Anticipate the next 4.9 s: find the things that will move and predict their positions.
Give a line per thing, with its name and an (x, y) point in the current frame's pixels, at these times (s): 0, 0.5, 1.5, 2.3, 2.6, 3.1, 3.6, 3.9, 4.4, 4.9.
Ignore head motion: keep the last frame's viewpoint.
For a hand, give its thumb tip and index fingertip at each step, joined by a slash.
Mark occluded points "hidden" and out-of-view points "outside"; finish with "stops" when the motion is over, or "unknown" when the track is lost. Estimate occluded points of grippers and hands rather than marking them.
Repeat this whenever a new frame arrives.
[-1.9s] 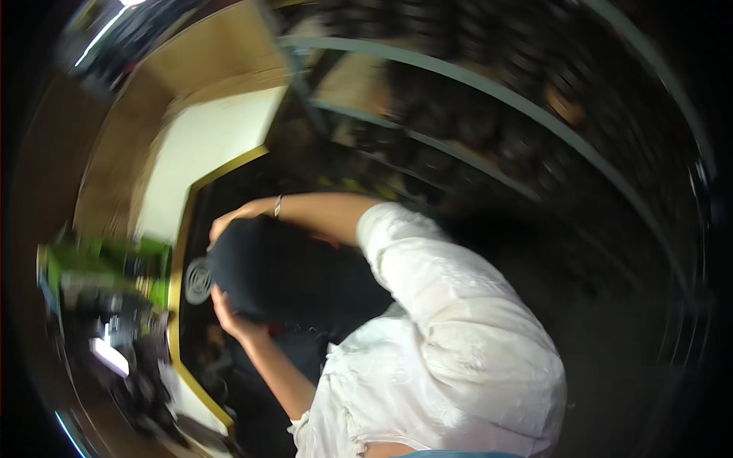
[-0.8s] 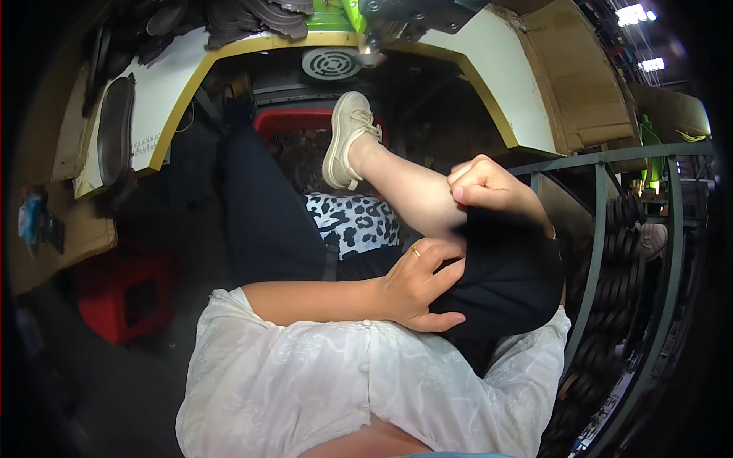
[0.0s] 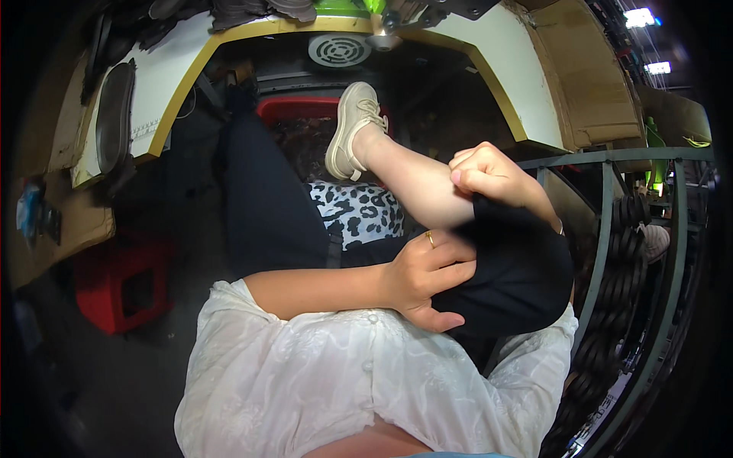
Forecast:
dark brown shoe sole: (114, 119) (114, 119) (114, 119) (114, 119) (114, 119) (114, 119) (114, 119) (114, 119) (129, 101) (376, 143)
left hand: (460, 320)/(469, 269) (458, 317)/(466, 269) (462, 315)/(472, 270) (463, 311)/(470, 267) (463, 310)/(476, 261) (461, 224)/(468, 218) (261, 149)/(249, 137) (127, 146)/(93, 178) (126, 160)/(97, 141) (380, 147)/(357, 101)
right hand: (456, 181)/(467, 188) (446, 172)/(458, 184) (447, 172)/(457, 183) (444, 176)/(452, 183) (457, 190)/(461, 200) (470, 193)/(459, 176) (477, 147)/(472, 137) (483, 132)/(487, 121) (436, 144)/(433, 135) (399, 206)/(395, 193)

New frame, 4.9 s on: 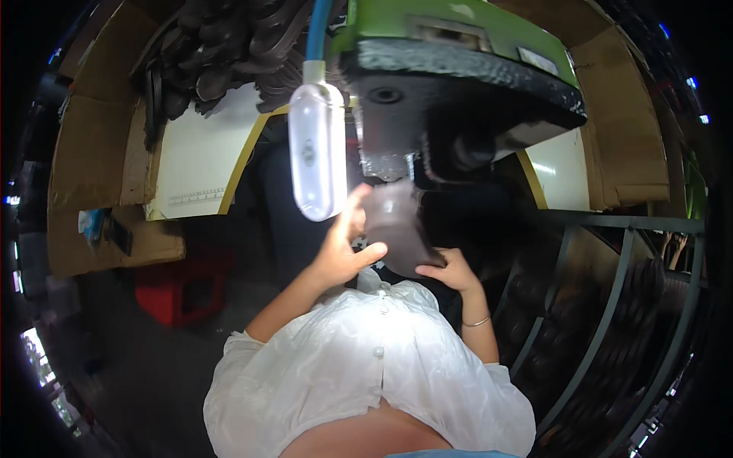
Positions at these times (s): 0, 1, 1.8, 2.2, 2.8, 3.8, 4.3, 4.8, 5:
dark brown shoe sole: (397, 229) (449, 217) (375, 226) (412, 220) (410, 219) (421, 216) (365, 216) (452, 212) hidden
left hand: (390, 250)/(380, 203) (392, 212)/(393, 188) (327, 240)/(335, 226) (418, 194)/(417, 176) (352, 219)/(356, 203) (378, 205)/(379, 200) (313, 217)/(315, 216) (378, 186)/(372, 180) (281, 73)/(265, 52)
right hand: (419, 270)/(417, 258) (525, 216)/(530, 193) (409, 206)/(406, 187) (407, 244)/(404, 207) (500, 205)/(492, 178) (529, 192)/(518, 167) (424, 203)/(422, 183) (513, 162)/(513, 150) (559, 162)/(583, 164)

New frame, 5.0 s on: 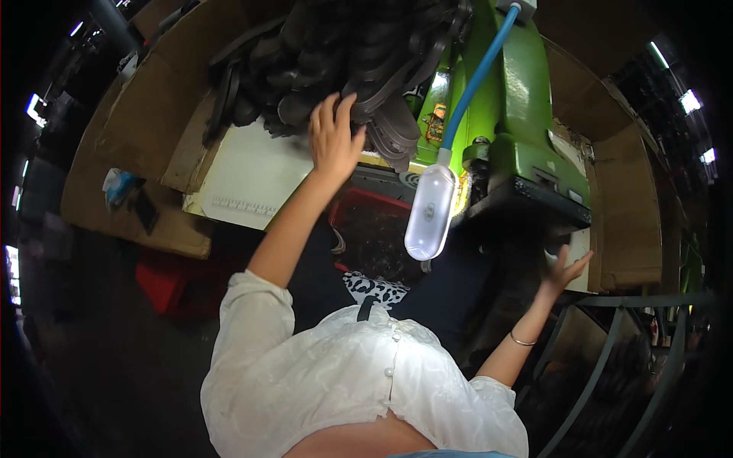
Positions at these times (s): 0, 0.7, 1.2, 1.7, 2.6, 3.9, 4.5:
dark brown shoe sole: hidden (400, 267) (427, 289) (473, 283) (429, 290) (410, 277) (437, 290)
left hand: (359, 124)/(354, 102) (397, 278)/(384, 231) (454, 269)/(449, 253) (428, 272)/(428, 257) (435, 285)/(437, 273) (351, 289)/(362, 278) (431, 274)/(424, 242)
right hand: (565, 247)/(586, 249) (442, 280)/(443, 255) (394, 321)/(393, 300) (534, 281)/(540, 266) (433, 257)/(439, 243) (434, 261)/(442, 237) (428, 317)/(429, 305)

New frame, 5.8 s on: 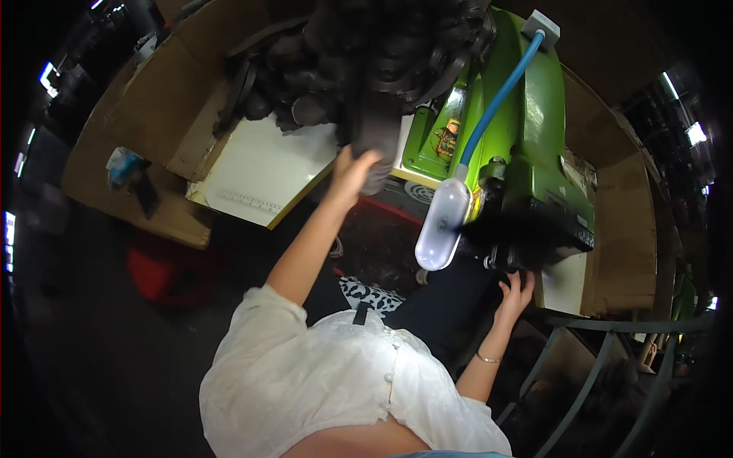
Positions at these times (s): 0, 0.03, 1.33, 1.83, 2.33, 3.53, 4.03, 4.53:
dark brown shoe sole: (376, 135) (360, 141) (325, 212) (380, 284) (432, 302) (455, 308) (412, 282) (419, 297)
left hand: (379, 155)/(375, 144) (357, 161)/(355, 150) (296, 203)/(301, 200) (355, 248)/(359, 238) (461, 283)/(455, 276) (431, 275)/(433, 268) (352, 257)/(359, 251) (394, 308)/(401, 293)
right hand: (519, 271)/(529, 264) (518, 275)/(528, 268) (325, 267)/(341, 245) (418, 297)/(405, 287) (381, 326)/(378, 314) (467, 346)/(469, 326) (467, 316)/(475, 292) (428, 279)/(438, 256)

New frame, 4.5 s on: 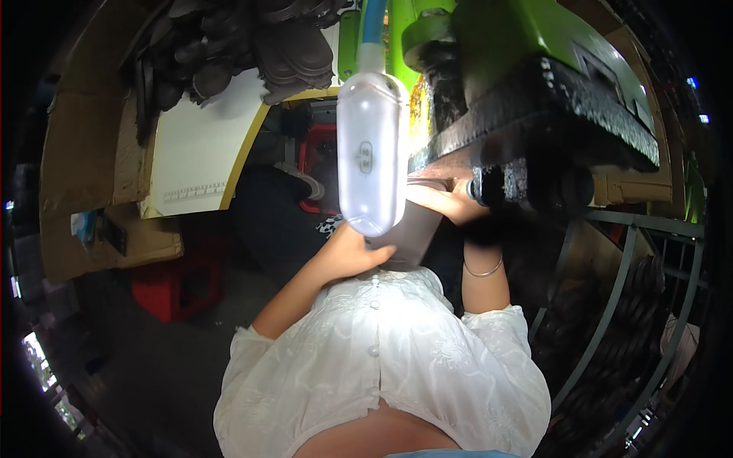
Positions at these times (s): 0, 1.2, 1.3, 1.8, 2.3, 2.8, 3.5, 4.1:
dark brown shoe sole: (410, 227) (368, 201) (367, 207) (433, 232) hidden hidden hidden hidden
left hand: (386, 246)/(390, 225) (286, 188)/(293, 177) (290, 204)/(299, 193) (401, 241)/(399, 227) (174, 101)/(161, 103) (179, 92)/(172, 90) (179, 92)/(174, 92) (185, 88)/(178, 92)
right hand: (415, 203)/(419, 173) (454, 199)/(449, 174) (439, 197)/(434, 173) (450, 181)/(456, 160) (439, 130)/(445, 118) (361, 199)/(361, 195) (308, 97)/(310, 97) (307, 122)/(309, 123)

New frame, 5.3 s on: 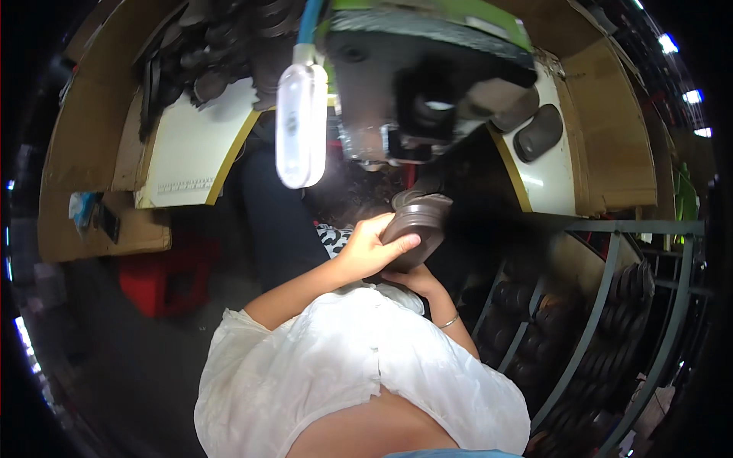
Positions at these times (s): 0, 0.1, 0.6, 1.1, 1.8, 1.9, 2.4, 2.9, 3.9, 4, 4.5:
dark brown shoe sole: (412, 232) (408, 222) (416, 220) (355, 206) (383, 223) (390, 217) (374, 218) (400, 229) (373, 225) (392, 231) (544, 121)
left hand: (414, 234)/(411, 224) (414, 213)/(409, 212) (370, 211)/(371, 195) (290, 203)/(296, 189) (399, 195)/(397, 180) (399, 191)/(397, 179) (380, 195)/(377, 181) (372, 200)/(372, 184) (371, 266)/(377, 248) (386, 271)/(392, 250) (276, 70)/(253, 43)
right hand: (385, 275)/(382, 258) (373, 272)/(371, 249) (472, 239)/(472, 226) (435, 201)/(438, 182) (416, 187)/(416, 176) (432, 192)/(427, 184) (382, 184)/(387, 164) (429, 273)/(420, 255) (360, 196)/(364, 174) (387, 185)/(392, 166) (542, 155)/(547, 151)

